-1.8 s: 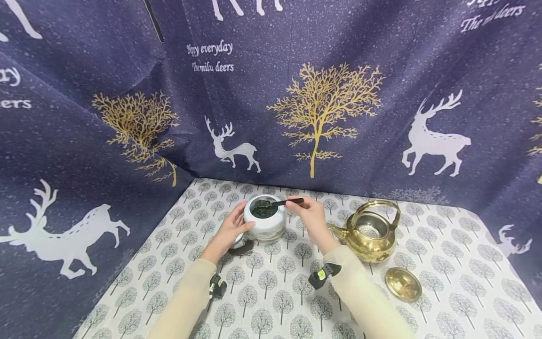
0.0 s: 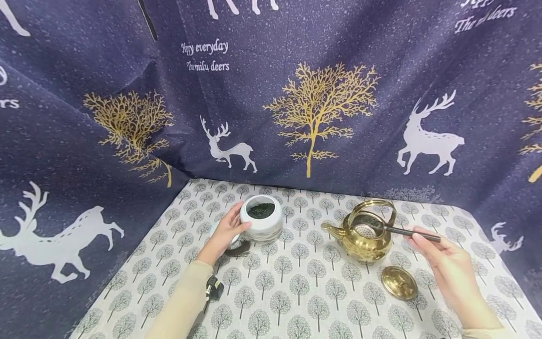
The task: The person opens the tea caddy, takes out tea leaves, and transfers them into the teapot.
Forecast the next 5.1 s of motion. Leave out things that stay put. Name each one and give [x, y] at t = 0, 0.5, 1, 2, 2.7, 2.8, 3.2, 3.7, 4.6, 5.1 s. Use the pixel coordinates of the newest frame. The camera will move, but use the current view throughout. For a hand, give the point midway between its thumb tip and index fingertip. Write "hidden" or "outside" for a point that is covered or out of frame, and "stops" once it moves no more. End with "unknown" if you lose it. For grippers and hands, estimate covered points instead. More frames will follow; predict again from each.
dark tea scoop: [405, 233] [398, 229] [392, 225] [339, 197] [282, 198] [279, 200] [273, 202] stops
right hand: [416, 236] [406, 231] [402, 230] [350, 197] [286, 194] [280, 196] [268, 205] [267, 207] [264, 205] [268, 204]

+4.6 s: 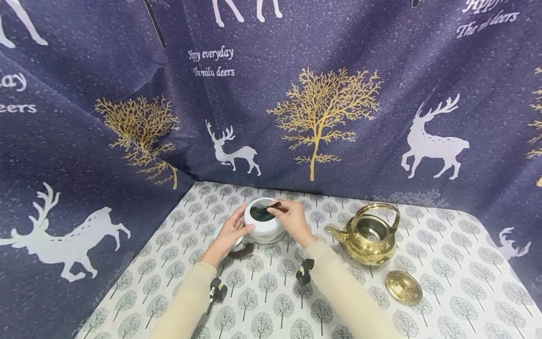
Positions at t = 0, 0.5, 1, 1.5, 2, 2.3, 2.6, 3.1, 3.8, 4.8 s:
dark tea scoop: [273, 206] [276, 206] [284, 205] [286, 204] [298, 205] [319, 212] [341, 217] [384, 228] [407, 229] [404, 227]
right hand: [267, 208] [271, 206] [285, 203] [293, 201] [308, 203] [330, 210] [353, 216] [400, 229] [424, 232] [412, 228]

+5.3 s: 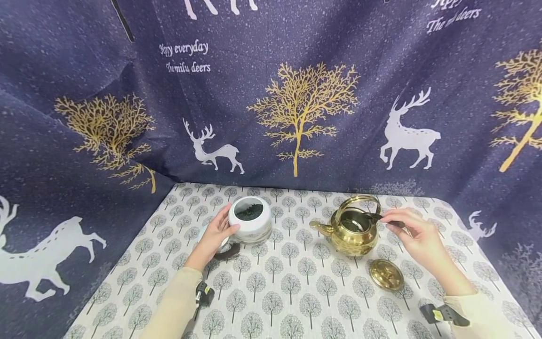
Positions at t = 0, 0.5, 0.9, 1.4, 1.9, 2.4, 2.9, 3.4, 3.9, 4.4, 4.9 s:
dark tea scoop: [377, 218] [374, 221] [374, 221] [379, 219] [376, 216] [387, 224] [412, 228] [438, 236] [421, 234] [414, 244] [409, 247]
right hand: [387, 226] [381, 234] [383, 234] [387, 220] [384, 219] [399, 223] [429, 230] [449, 235] [426, 237] [422, 248] [414, 254]

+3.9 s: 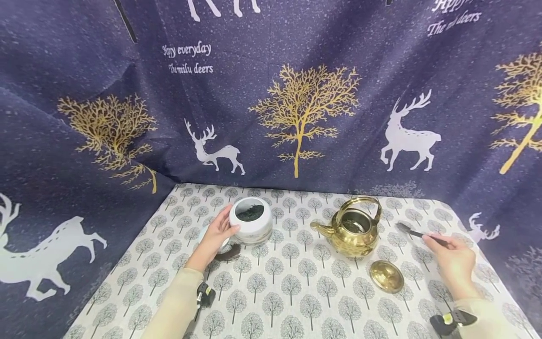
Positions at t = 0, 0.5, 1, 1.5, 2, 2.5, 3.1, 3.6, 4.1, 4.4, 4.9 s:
dark tea scoop: [422, 235] [415, 244] [413, 248] [409, 247] [410, 246] [416, 247] stops
right hand: [426, 238] [423, 249] [415, 255] [411, 256] [411, 256] [418, 250] [421, 238] [398, 252] [394, 267] [392, 270] [388, 270]

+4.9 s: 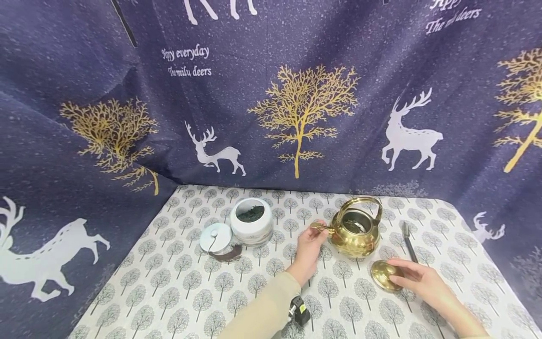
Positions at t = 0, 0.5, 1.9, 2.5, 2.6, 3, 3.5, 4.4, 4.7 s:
round brass teapot lid: [387, 275] [386, 272] [386, 231] [374, 224] [372, 224] [363, 221] [358, 221] stops
right hand: [389, 270] [389, 266] [394, 226] [382, 219] [381, 218] [371, 215] [362, 216] [358, 219] [357, 219]

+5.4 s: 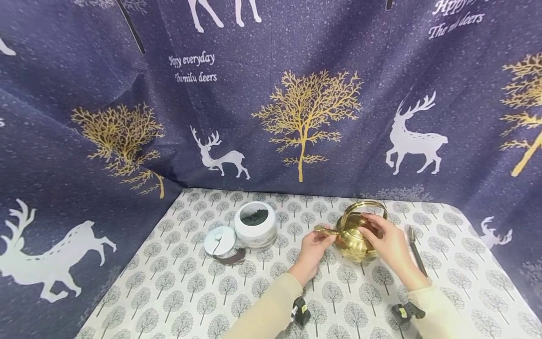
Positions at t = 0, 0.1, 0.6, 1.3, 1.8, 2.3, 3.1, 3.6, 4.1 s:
left hand: [332, 234] [332, 234] [323, 232] [296, 214] [247, 200] [214, 212] [215, 232] [216, 236] [216, 238]
right hand: [362, 223] [363, 223] [372, 218] [329, 200] [290, 199] [273, 208] [263, 216] stops

